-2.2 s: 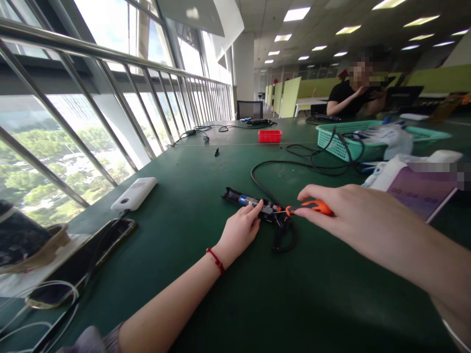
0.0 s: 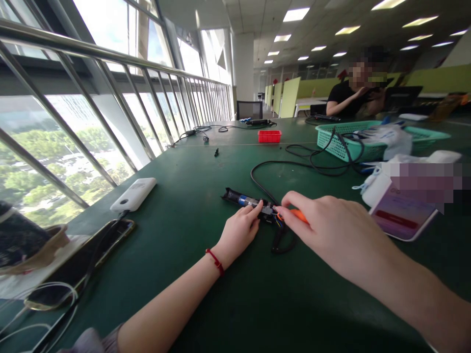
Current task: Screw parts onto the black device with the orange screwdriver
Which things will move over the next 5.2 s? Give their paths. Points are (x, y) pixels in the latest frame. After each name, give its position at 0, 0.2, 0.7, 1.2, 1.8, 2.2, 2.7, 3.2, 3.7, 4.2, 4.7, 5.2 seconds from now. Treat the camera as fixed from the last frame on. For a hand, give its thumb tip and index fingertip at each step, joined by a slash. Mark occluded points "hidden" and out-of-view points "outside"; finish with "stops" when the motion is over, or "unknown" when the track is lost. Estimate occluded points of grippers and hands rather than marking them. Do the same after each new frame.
orange and black screwdriver: (291, 214) (282, 218) (275, 216) (279, 223) (318, 226) (318, 232) (312, 231) (310, 231) (309, 228) (332, 233) (361, 209) (308, 232)
right hand: (284, 210)/(291, 217) (280, 223)/(275, 211) (273, 222)/(270, 208) (269, 223)/(271, 221) (315, 227)/(313, 222) (313, 233)/(308, 235) (311, 234)/(304, 233) (309, 234)/(303, 232) (309, 233)/(305, 222) (330, 231)/(325, 236) (356, 201)/(358, 211) (309, 237)/(302, 232)

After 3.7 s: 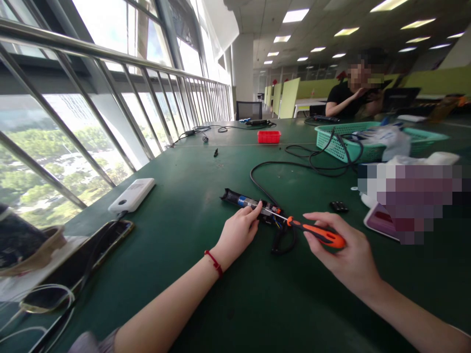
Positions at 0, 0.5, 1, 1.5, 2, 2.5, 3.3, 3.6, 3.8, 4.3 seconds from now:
orange and black screwdriver: (309, 229) (331, 235) (360, 211) (308, 234) (309, 234) (299, 196) (297, 197) (294, 199) (295, 198) (294, 192)
left hand: (255, 221)/(263, 203) (255, 221)/(262, 203) (255, 221)/(262, 204) (255, 221)/(262, 204) (256, 221)/(262, 203) (255, 220)/(263, 203) (263, 227)/(270, 204) stops
right hand: (309, 234)/(305, 223) (330, 233)/(325, 238) (356, 202)/(358, 212) (309, 239)/(302, 234) (311, 238)/(303, 234) (300, 191)/(300, 185) (291, 187)/(298, 190) (291, 196)/(295, 187) (291, 192)/(295, 186) (298, 192)/(295, 177)

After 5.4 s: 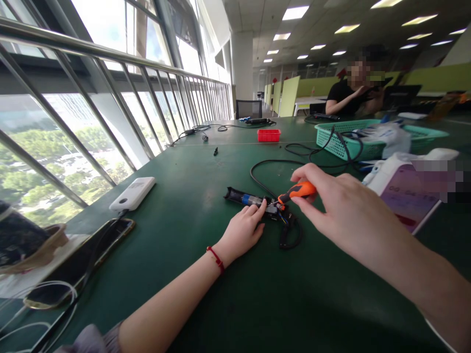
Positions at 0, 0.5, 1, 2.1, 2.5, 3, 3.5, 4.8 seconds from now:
orange and black screwdriver: (293, 194) (289, 197) (295, 194) (294, 204) (277, 245) (263, 296) (265, 300) (266, 279)
black corded device with blue band: (258, 203) (257, 203) (258, 201) (258, 202) (258, 203) (254, 206) (179, 202) (185, 191)
left hand: (262, 224)/(267, 201) (262, 224)/(267, 202) (262, 224)/(268, 201) (263, 225)/(270, 205) (257, 212)/(264, 198) (254, 212)/(256, 198) (188, 206)/(177, 208) (193, 195)/(187, 188)
right hand: (298, 198)/(296, 185) (296, 199)/(288, 187) (301, 197)/(297, 184) (284, 201)/(293, 201) (271, 258)/(270, 252) (262, 331)/(272, 338) (261, 351)/(275, 338) (261, 323)/(263, 299)

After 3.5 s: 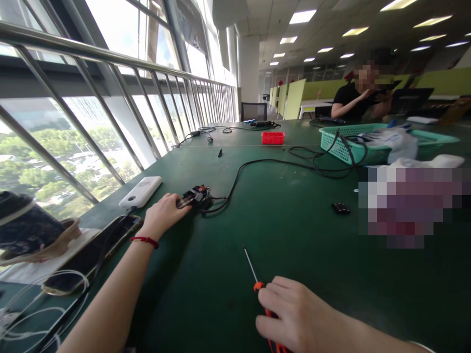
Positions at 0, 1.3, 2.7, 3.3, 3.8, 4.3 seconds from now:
orange and black screwdriver: (263, 297) (265, 277) (267, 285) (279, 279) (362, 208) hidden
black corded device with blue band: (184, 201) (191, 191) (265, 202) stops
left hand: (193, 205)/(182, 206) (198, 194)/(193, 187) (174, 206)/(176, 209) (175, 223)/(180, 224) (213, 229)/(220, 230) (240, 234)/(242, 236)
right hand: (258, 344)/(272, 334) (260, 319)/(262, 297) (264, 338)/(265, 303) (277, 293)/(276, 298) (352, 218)/(368, 208) unknown

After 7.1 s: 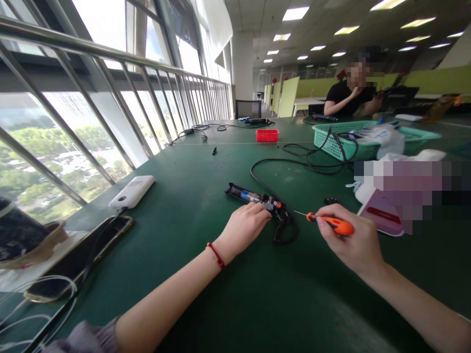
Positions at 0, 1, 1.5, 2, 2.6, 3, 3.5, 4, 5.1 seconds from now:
orange and black screwdriver: (326, 222) (317, 229) (313, 227) (310, 225) (312, 226) (314, 227) (304, 215) (284, 190) (285, 206)
left hand: (269, 220)/(269, 222) (271, 206)/(271, 198) (265, 212)/(267, 197) (265, 213)/(267, 198) (265, 213)/(267, 199) (265, 213)/(267, 199) (263, 211)/(265, 197) (257, 206)/(244, 185) (255, 204)/(244, 186)
right hand: (318, 220)/(317, 223) (316, 233)/(315, 228) (312, 230)/(311, 228) (308, 228)/(308, 226) (311, 228)/(311, 229) (312, 229)/(311, 230) (310, 209)/(302, 214) (281, 178)/(292, 191) (287, 199)/(292, 212)

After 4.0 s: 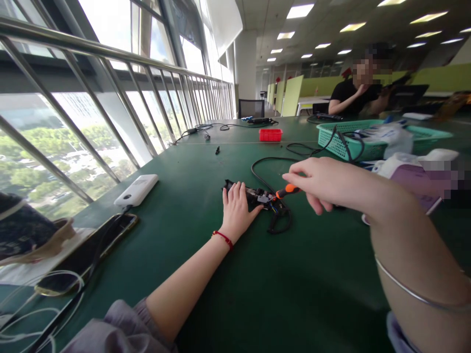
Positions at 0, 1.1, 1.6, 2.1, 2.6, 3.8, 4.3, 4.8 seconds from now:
orange and black screwdriver: (288, 189) (289, 206) (286, 193) (288, 195) (287, 197) (287, 185) (290, 190) (291, 191)
right hand: (285, 178)/(296, 190) (291, 199)/(296, 212) (286, 181)/(301, 197) (288, 182)/(292, 197) (287, 184)/(295, 200) (294, 183)/(288, 179) (292, 183)/(295, 189) (288, 186)/(303, 192)

